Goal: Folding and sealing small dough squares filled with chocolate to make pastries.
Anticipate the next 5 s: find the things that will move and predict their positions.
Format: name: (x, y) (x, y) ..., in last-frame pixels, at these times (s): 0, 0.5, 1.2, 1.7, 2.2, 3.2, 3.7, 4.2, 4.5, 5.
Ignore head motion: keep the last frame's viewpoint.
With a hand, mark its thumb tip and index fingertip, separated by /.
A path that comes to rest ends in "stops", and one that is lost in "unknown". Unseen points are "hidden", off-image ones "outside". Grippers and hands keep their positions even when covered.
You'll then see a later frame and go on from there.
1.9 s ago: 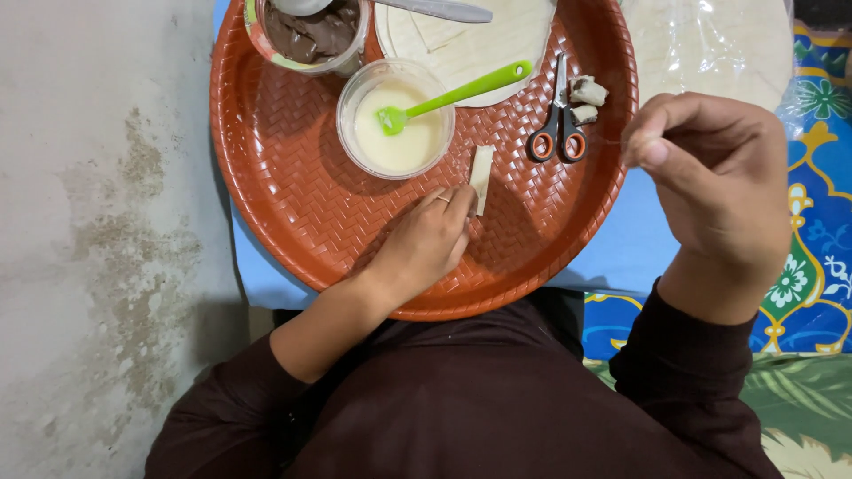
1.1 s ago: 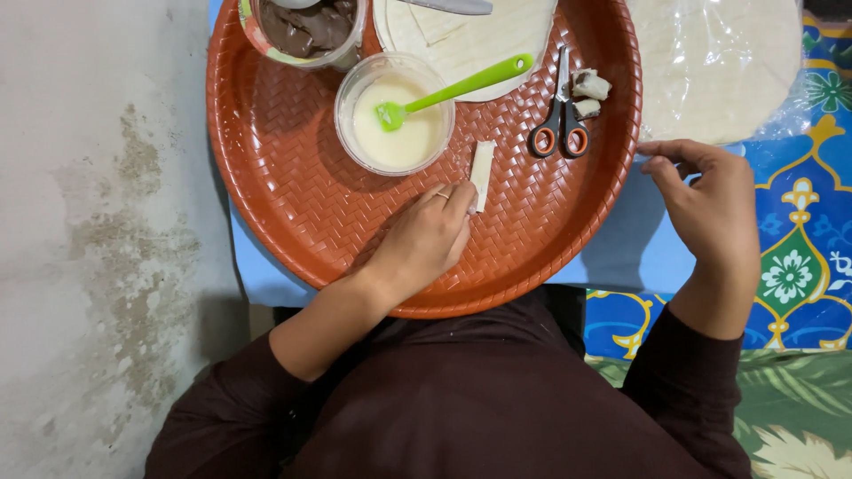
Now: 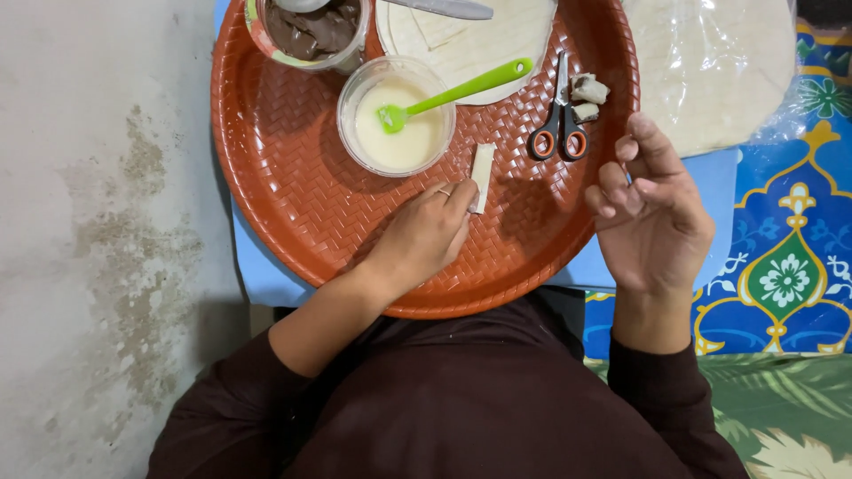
left hand: (460, 218)/(468, 198) (454, 222)/(473, 202) (458, 222)/(464, 195) (468, 203)/(470, 188) (474, 198)/(464, 181) (466, 191)/(466, 188) (465, 193)/(465, 190) (463, 197)/(465, 197) stops
right hand: (646, 187)/(638, 118) (528, 189)/(519, 179) (485, 213)/(491, 206) (489, 213)/(498, 174) (491, 203)/(502, 168) (494, 213)/(484, 212) (485, 222)/(485, 209) (488, 215)/(486, 203) (490, 213)/(485, 202) (499, 205)/(495, 183)

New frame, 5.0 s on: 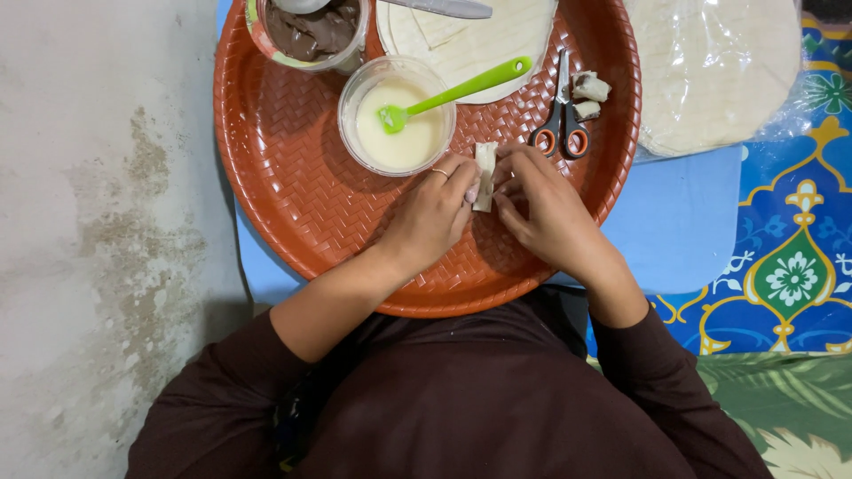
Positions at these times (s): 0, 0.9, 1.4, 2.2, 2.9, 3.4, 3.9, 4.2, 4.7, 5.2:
left hand: (463, 198)/(468, 197) (480, 201)/(472, 190) (478, 210)/(470, 190) (479, 211)/(482, 188) (480, 209)/(486, 191) (480, 207)/(486, 190) (478, 206)/(484, 189) (466, 212)/(475, 191) (468, 201)/(466, 191) (463, 211)/(471, 187)
right hand: (499, 204)/(495, 182) (505, 187)/(495, 169) (510, 188)/(493, 173) (513, 188)/(492, 171) (509, 189)/(494, 170) (506, 181)/(494, 165) (503, 175)/(486, 161) (496, 192)/(492, 173) (490, 218)/(486, 205) (489, 211)/(490, 202)

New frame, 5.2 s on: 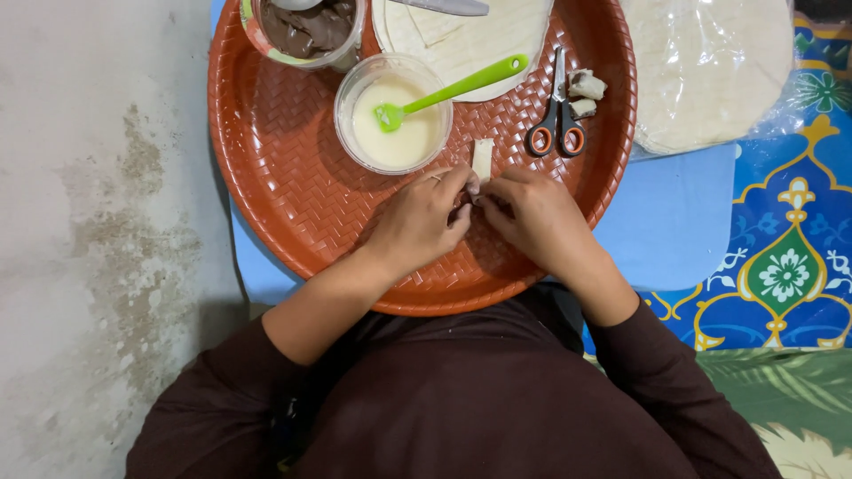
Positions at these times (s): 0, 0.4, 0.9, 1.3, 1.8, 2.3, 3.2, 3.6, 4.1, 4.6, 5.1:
small chocolate-filled dough roll: (482, 165) (484, 164) (485, 163) (486, 159) (485, 163) (488, 177) (488, 188) stops
left hand: (462, 209)/(471, 184) (470, 204)/(470, 187) (476, 194)/(475, 183) (473, 190)/(477, 174) (470, 186)/(478, 172) (456, 186)/(478, 168) (452, 191)/(475, 161) (462, 182)/(475, 162) (468, 178)/(471, 165) (469, 184)/(473, 165) (470, 170)/(472, 159)
right hand: (488, 208)/(489, 199) (491, 204)/(490, 196) (492, 195)/(492, 192) (492, 192)/(497, 183) (491, 194)/(493, 195) (495, 195)/(509, 204) (498, 203)/(504, 205) stops

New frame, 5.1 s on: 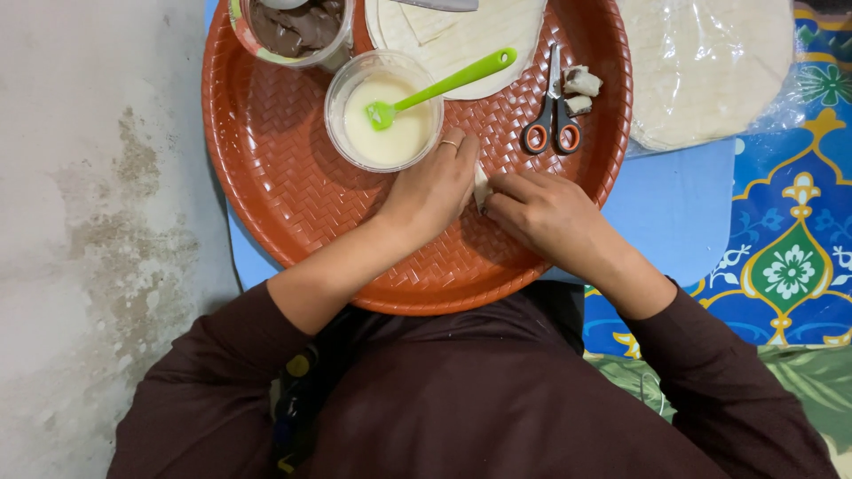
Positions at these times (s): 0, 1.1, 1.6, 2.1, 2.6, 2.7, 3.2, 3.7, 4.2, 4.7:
left hand: (464, 168)/(465, 156) (459, 174)/(477, 161) (456, 180)/(477, 160) (458, 182)/(478, 157) (461, 173)/(481, 156) (461, 172)/(481, 157) (460, 171)/(482, 154) (458, 173)/(485, 152) (450, 165)/(480, 147) (452, 165)/(475, 148)
right hand: (488, 204)/(496, 205) (494, 204)/(495, 198) (492, 204)/(497, 205) (493, 201)/(495, 197) (489, 191)/(497, 197) (487, 196)/(494, 198) (487, 188)/(502, 194) (486, 187)/(499, 189) (487, 182)/(497, 184) (483, 172)/(493, 178)

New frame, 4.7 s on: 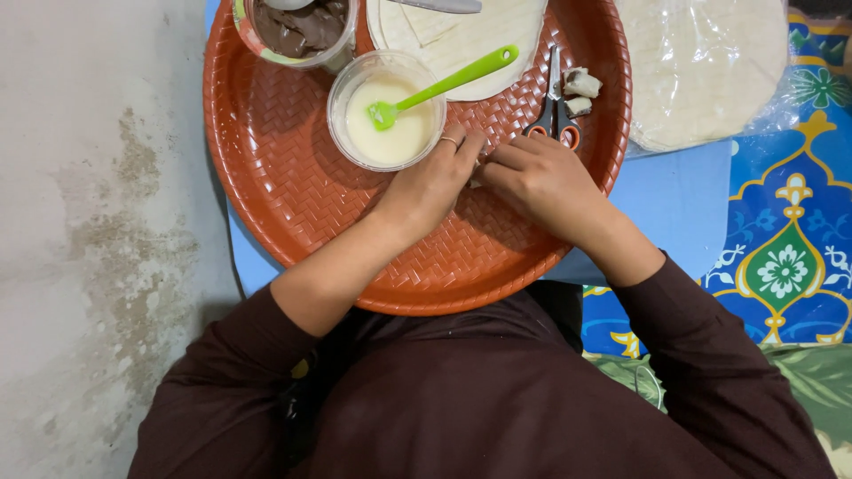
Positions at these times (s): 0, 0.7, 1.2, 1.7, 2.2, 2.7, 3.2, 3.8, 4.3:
small chocolate-filled dough roll: (477, 178) (473, 177) (471, 171) (470, 174) (472, 171) hidden hidden (462, 163) (462, 160)
left hand: (451, 165)/(474, 148) (442, 182)/(476, 143) (463, 196)/(464, 172) (457, 185)/(462, 179) (455, 179)/(458, 173) (446, 175)/(454, 175) (445, 180)/(457, 163) (452, 186)/(449, 160) (441, 195)/(437, 175)
right hand: (483, 172)/(492, 178) (483, 169)/(494, 176) (477, 167)/(483, 171) (486, 170)/(489, 171) (485, 166)/(487, 160) (479, 158)/(483, 160) (473, 151)/(476, 155) (475, 158)/(474, 150) (468, 162)/(475, 152)

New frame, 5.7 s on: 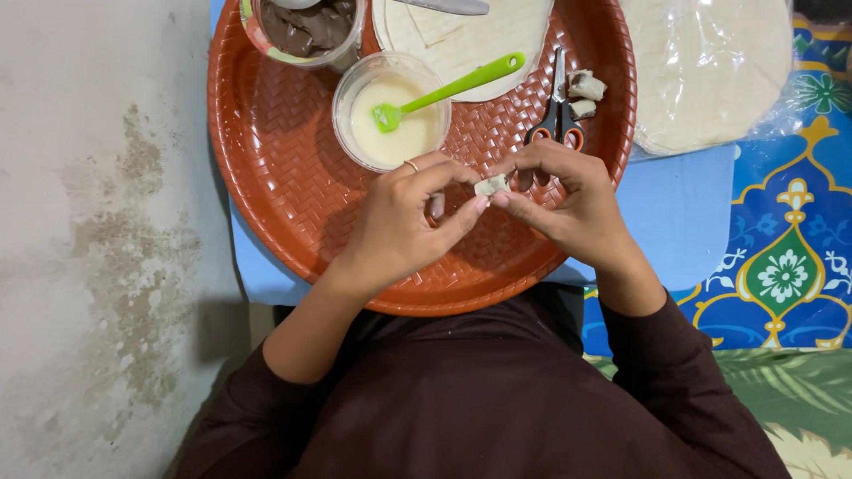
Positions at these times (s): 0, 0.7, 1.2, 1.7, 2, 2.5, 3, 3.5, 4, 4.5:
small chocolate-filled dough roll: (491, 186) (491, 175) (490, 168) (494, 163) (500, 159) (520, 158) (510, 157) (478, 175) (463, 165) (421, 146)
left hand: (479, 202)/(477, 184) (473, 188)/(478, 179) (469, 167)/(468, 154) (470, 167)/(466, 156) (469, 171)/(469, 162) (455, 188)/(464, 198) (479, 187)/(473, 181) (468, 180)/(461, 136) (455, 168)/(451, 134) (427, 163)/(407, 135)
right hand: (488, 200)/(494, 174) (492, 188)/(495, 162) (488, 176)/(495, 160) (499, 161)/(501, 159) (511, 156)/(504, 157) (508, 167)/(526, 145) (499, 167)/(515, 146) (470, 186)/(479, 158) (480, 173)/(505, 122) (503, 74)/(537, 30)

